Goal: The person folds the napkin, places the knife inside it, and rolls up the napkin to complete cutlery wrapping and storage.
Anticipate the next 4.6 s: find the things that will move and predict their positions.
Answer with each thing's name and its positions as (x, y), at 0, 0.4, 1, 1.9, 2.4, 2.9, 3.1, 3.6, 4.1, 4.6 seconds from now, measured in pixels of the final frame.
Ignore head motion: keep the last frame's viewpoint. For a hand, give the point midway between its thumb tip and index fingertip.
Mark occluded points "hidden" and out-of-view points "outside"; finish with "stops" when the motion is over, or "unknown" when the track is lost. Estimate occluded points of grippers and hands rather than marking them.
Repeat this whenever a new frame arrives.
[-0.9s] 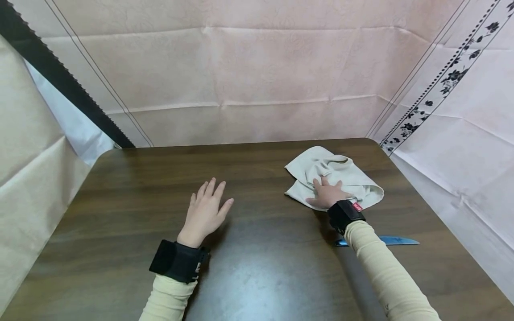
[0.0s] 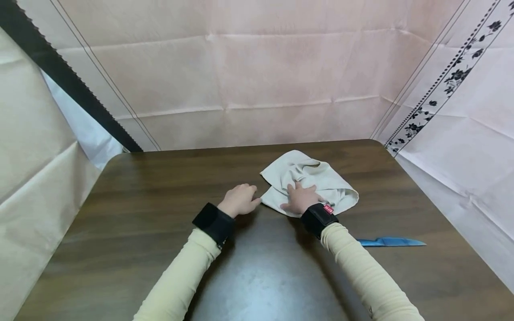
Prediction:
off-white cloth napkin: (309, 182) (303, 184) (293, 191) (289, 202) (277, 203) (270, 209) (270, 208) (275, 207) (275, 206) (268, 207)
left hand: (257, 197) (257, 205) (238, 213) (204, 222) (188, 229) (187, 216) (215, 204) (243, 193) (245, 194) (225, 201)
right hand: (282, 195) (284, 196) (301, 190) (322, 184) (331, 179) (325, 162) (318, 163) (306, 190) (296, 185) (295, 188)

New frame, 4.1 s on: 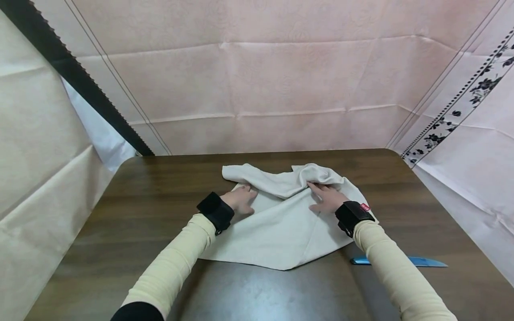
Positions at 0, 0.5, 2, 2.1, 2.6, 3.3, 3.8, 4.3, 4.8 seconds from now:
off-white cloth napkin: (284, 216) (277, 217) (261, 230) (263, 230) (262, 226) (262, 224) (264, 221) (266, 219) (265, 217)
left hand: (254, 201) (233, 208) (223, 197) (223, 196) (223, 199) (219, 209) (217, 211) (214, 218) (214, 216)
right hand: (307, 194) (306, 197) (303, 184) (303, 185) (313, 183) (265, 184) (256, 183) (257, 176) (265, 184)

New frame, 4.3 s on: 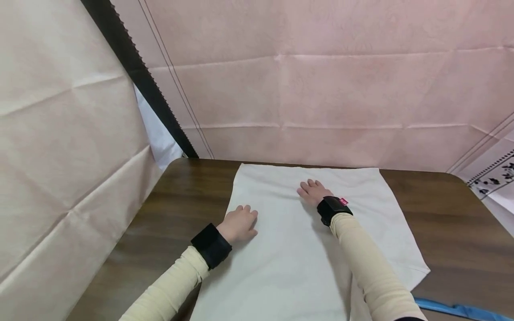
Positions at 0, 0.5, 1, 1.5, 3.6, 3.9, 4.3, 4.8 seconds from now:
left hand: (253, 226) (253, 225) (254, 224) (253, 224) (256, 227) (270, 196) (265, 188) (265, 186)
right hand: (298, 188) (306, 197) (323, 216) (364, 264) unknown

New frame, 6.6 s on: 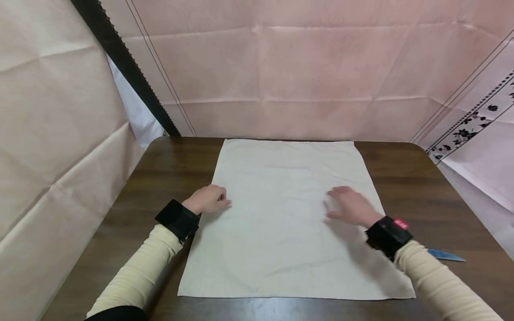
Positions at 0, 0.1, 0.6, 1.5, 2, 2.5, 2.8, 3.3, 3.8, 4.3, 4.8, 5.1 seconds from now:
off-white cloth napkin: (291, 204) (291, 204) (293, 205) (292, 205) (294, 205) (296, 204) (298, 204) (300, 202) (307, 198) (312, 193) (316, 189) (319, 188)
left hand: (224, 204) (224, 201) (218, 199) (222, 192) (224, 186) (234, 191) (242, 193) (258, 180) (268, 189) (267, 195) (269, 192) (271, 189)
right hand: (315, 210) (296, 220) (202, 294) (211, 265) (235, 234) (265, 216) (282, 205) (302, 190) (326, 169) (334, 161) (344, 159) (353, 157)

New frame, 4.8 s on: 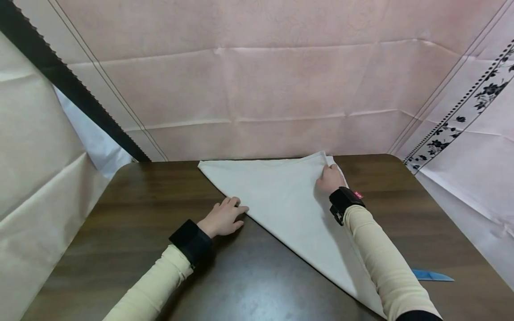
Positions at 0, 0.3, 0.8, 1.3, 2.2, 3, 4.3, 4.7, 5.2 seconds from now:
off-white cloth napkin: (297, 207) (300, 205) (302, 204) (302, 204) (305, 203) (305, 202) (312, 201) stops
left hand: (244, 217) (247, 213) (249, 212) (249, 213) (249, 215) (250, 215) (254, 215) stops
right hand: (321, 175) (331, 172) (335, 173) (335, 173) (336, 191) (342, 184) (377, 245) (408, 285) (428, 315)

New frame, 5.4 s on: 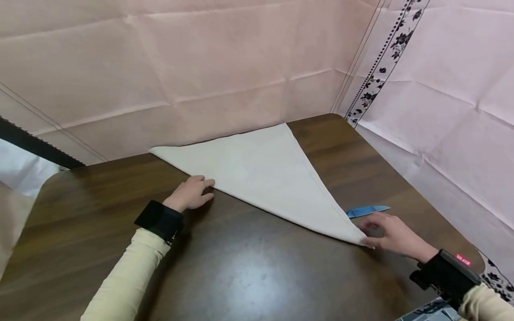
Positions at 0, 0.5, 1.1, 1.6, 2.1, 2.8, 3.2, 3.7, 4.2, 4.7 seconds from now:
off-white cloth napkin: (268, 172) (263, 173) (257, 174) (250, 176) (246, 179) (243, 182) (238, 184) (233, 188) (227, 192) (222, 198)
left hand: (211, 187) (205, 183) (201, 190) (197, 196) (193, 204) (189, 215) (181, 227) (173, 234) (167, 241) (161, 249)
right hand: (355, 236) (295, 230) (296, 230) (296, 229) (295, 230) (295, 229) (294, 228) (291, 228) (289, 227) (286, 227)

